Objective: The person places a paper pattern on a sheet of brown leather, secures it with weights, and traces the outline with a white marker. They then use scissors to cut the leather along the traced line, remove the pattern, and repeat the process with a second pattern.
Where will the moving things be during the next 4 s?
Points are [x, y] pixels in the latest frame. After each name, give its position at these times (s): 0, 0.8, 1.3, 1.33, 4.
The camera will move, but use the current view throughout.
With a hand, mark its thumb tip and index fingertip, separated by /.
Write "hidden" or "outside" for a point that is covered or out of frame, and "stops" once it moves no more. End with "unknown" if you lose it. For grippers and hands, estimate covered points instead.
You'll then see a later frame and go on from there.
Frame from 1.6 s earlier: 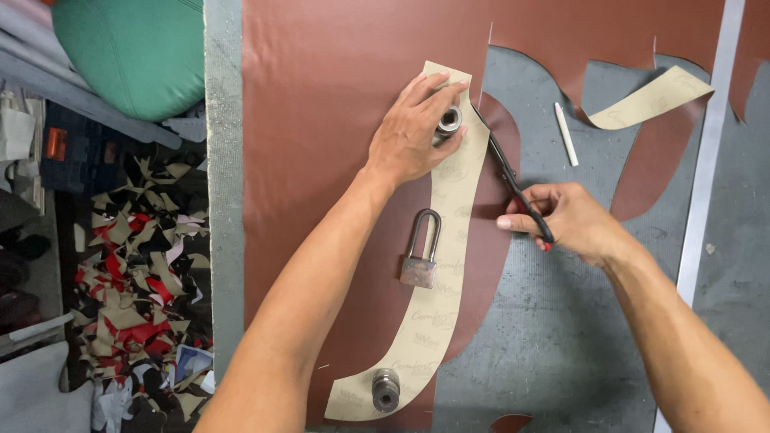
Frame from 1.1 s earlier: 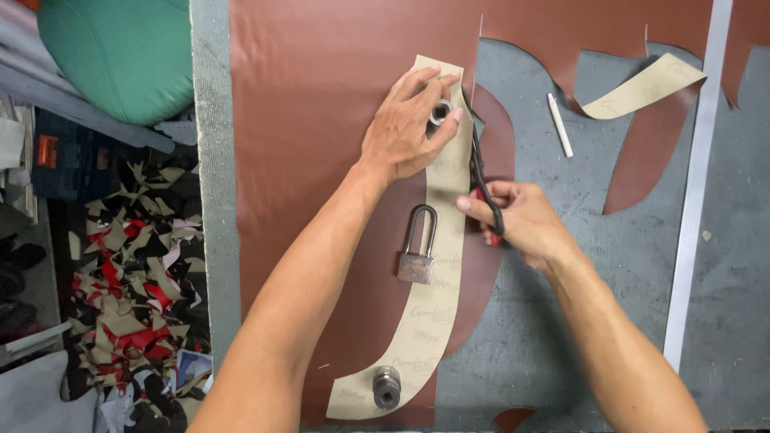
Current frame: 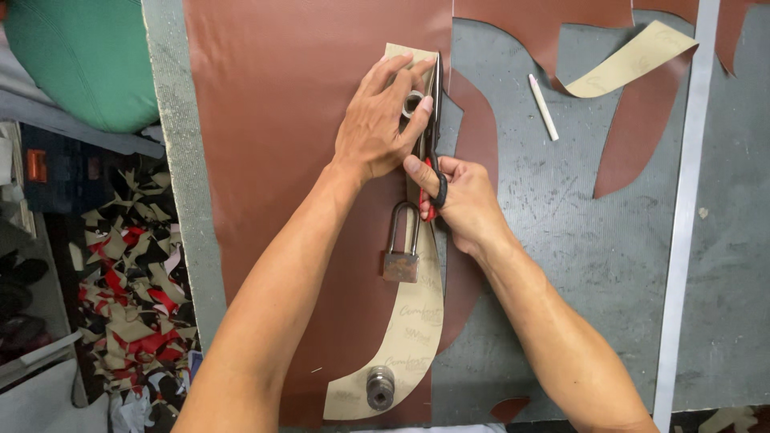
scissors with red and black handles: [433, 150] [526, 65] [518, 63] [518, 63] outside
metal padlock: [402, 253] [402, 253] [402, 253] [402, 253] [421, 236]
left hand: [428, 104]/[426, 71] [433, 118]/[413, 83] [432, 118]/[411, 87] [431, 118]/[411, 86] [408, 279]/[432, 267]
right hand: [409, 162]/[418, 181] [544, 114]/[544, 90] [542, 116]/[541, 90] [543, 115]/[541, 90] outside

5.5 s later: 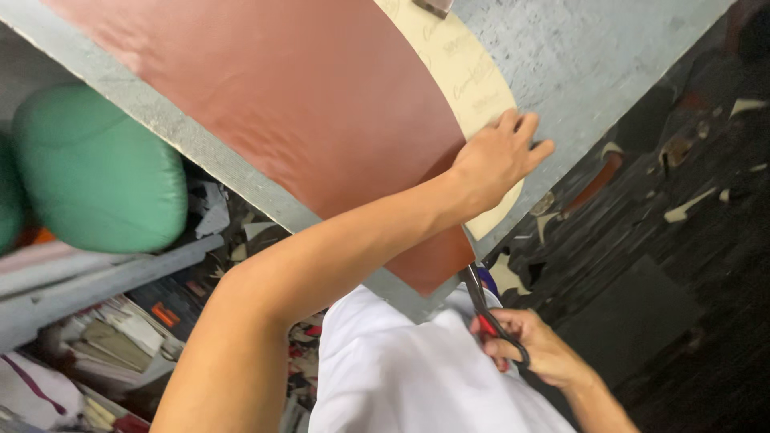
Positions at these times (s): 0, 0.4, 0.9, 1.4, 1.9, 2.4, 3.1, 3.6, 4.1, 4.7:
scissors with red and black handles: [481, 307] [438, 295] [432, 282] [431, 278] [454, 238] [462, 229] [482, 213] [491, 190] [490, 172] [490, 163]
left hand: [486, 173]/[537, 141] [498, 165]/[542, 135] [489, 168]/[547, 133] [493, 166]/[545, 133] [475, 191]/[515, 142] [474, 190]/[516, 140] [525, 186]/[523, 135] [540, 172]/[524, 134] [533, 182]/[527, 136] [527, 117]/[506, 82]
right hand: [482, 350]/[475, 337] [418, 319]/[416, 313] [401, 313]/[401, 313] [400, 308]/[402, 311] [421, 291]/[422, 297] [442, 295]/[440, 302] [485, 277]/[491, 279] [510, 253]/[506, 235] [518, 230]/[516, 233] [520, 218]/[527, 225]

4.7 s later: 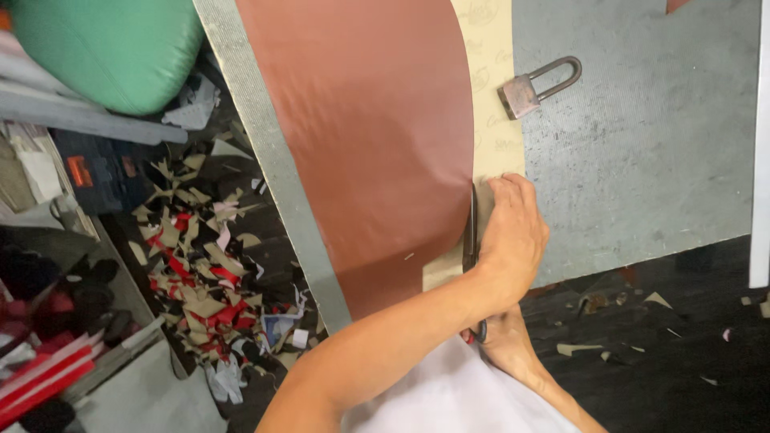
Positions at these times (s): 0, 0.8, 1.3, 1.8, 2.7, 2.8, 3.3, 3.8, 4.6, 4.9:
scissors with red and black handles: [470, 253] [483, 226] [483, 198] [488, 205] [484, 162] [485, 162] [481, 138] [483, 110] [494, 75] [493, 56]
left hand: [520, 244]/[521, 207] [528, 226]/[520, 195] [562, 200]/[530, 186] [451, 212]/[417, 138] [451, 215]/[412, 141] [450, 214]/[413, 141] [453, 214]/[414, 142] [453, 213]/[413, 141] [453, 213]/[414, 141] [463, 224]/[416, 141]
right hand: [465, 310]/[467, 319] [494, 289]/[495, 285] [489, 275]/[491, 281] [476, 241]/[476, 245] [474, 199]/[477, 205] [473, 200]/[477, 204] [467, 177]/[471, 179] [475, 150]/[479, 155] [489, 112]/[502, 122] [492, 92]/[502, 103]

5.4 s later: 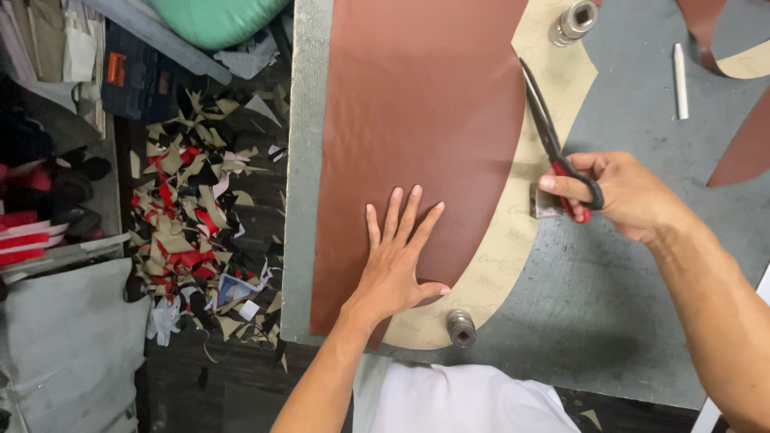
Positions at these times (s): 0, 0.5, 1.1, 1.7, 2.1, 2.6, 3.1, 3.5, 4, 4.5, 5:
scissors with red and black handles: [552, 147] [571, 135] [553, 150] [491, 118] [488, 114] [484, 111] [491, 82] [496, 72] [540, 237] [501, 396] [526, 327]
steel socket weight: [574, 23] [574, 23] [574, 23] [574, 23] [574, 23] [574, 23] [574, 23] [574, 23] [574, 23] [597, 20] outside
steel socket weight: [461, 328] [461, 328] [461, 328] [461, 328] [461, 328] [461, 328] [461, 328] [461, 328] [461, 328] [461, 328] [546, 282]
large brown leather sheet: [419, 120] [419, 120] [381, 87] [383, 73] [383, 73] [384, 71] [384, 68] [384, 64] outside stops
left hand: [448, 298]/[440, 206] [450, 303]/[445, 207] [382, 226]/[367, 212] [377, 221]/[360, 209] [377, 220]/[360, 207] [377, 220]/[361, 208] [376, 221]/[359, 207] [374, 220]/[359, 206] [433, 262]/[440, 244] [601, 45]/outside [564, 212]/[568, 195]
right hand: [543, 182]/[556, 195] [565, 171]/[569, 177] [542, 191]/[544, 196] [465, 128]/[465, 153] [459, 127]/[461, 148] [459, 119]/[464, 147] [465, 89]/[473, 122] [467, 80]/[476, 112] [508, 265]/[516, 270] [506, 418]/[499, 392] [497, 348]/[511, 341]

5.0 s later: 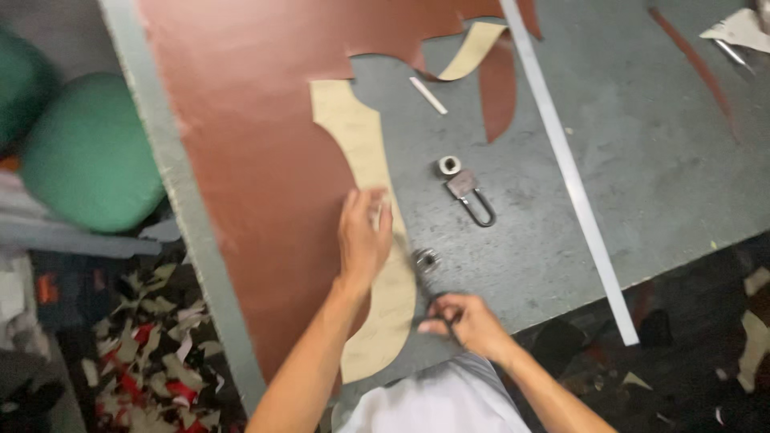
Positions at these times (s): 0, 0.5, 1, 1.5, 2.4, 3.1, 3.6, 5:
scissors with red and black handles: [431, 301] [480, 210] [539, 192] [544, 201] stops
steel socket weight: [426, 260] [565, 177] stops
white marker pencil: [427, 95] [427, 95] [427, 95] [422, 94] [465, 219] [484, 290] [458, 316] [445, 305]
curved beige and brown pattern piece: [387, 229] [385, 214] [426, 278] [391, 230] [383, 223] [365, 210] stops
left hand: [389, 205]/[384, 193] [388, 336]/[387, 313] [448, 315]/[449, 306] [365, 143]/[370, 134] [401, 300]/[399, 288] [465, 325]/[435, 287] [439, 345]/[417, 289] [439, 346]/[392, 281]
right hand: [420, 330]/[432, 320] [469, 235]/[482, 234] [552, 239]/[562, 185] [431, 115]/[438, 93] [474, 232]/[460, 212] [473, 296]/[464, 295] [447, 326]/[437, 319] [435, 319]/[424, 311]

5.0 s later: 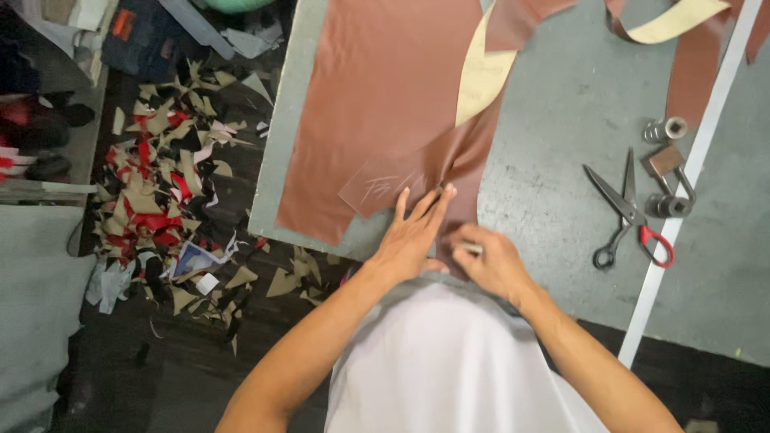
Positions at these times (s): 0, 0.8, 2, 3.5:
white marker pencil: [469, 248] [489, 261] outside outside
curved beige and brown pattern piece: [474, 102] [474, 102] [575, 318] hidden
left hand: [443, 275]/[448, 190] [452, 270]/[463, 199] [548, 289]/[567, 282] [522, 231]/[530, 221]
right hand: [457, 250]/[451, 239] [484, 261]/[482, 254] [543, 337]/[607, 315] [681, 432]/[685, 427]

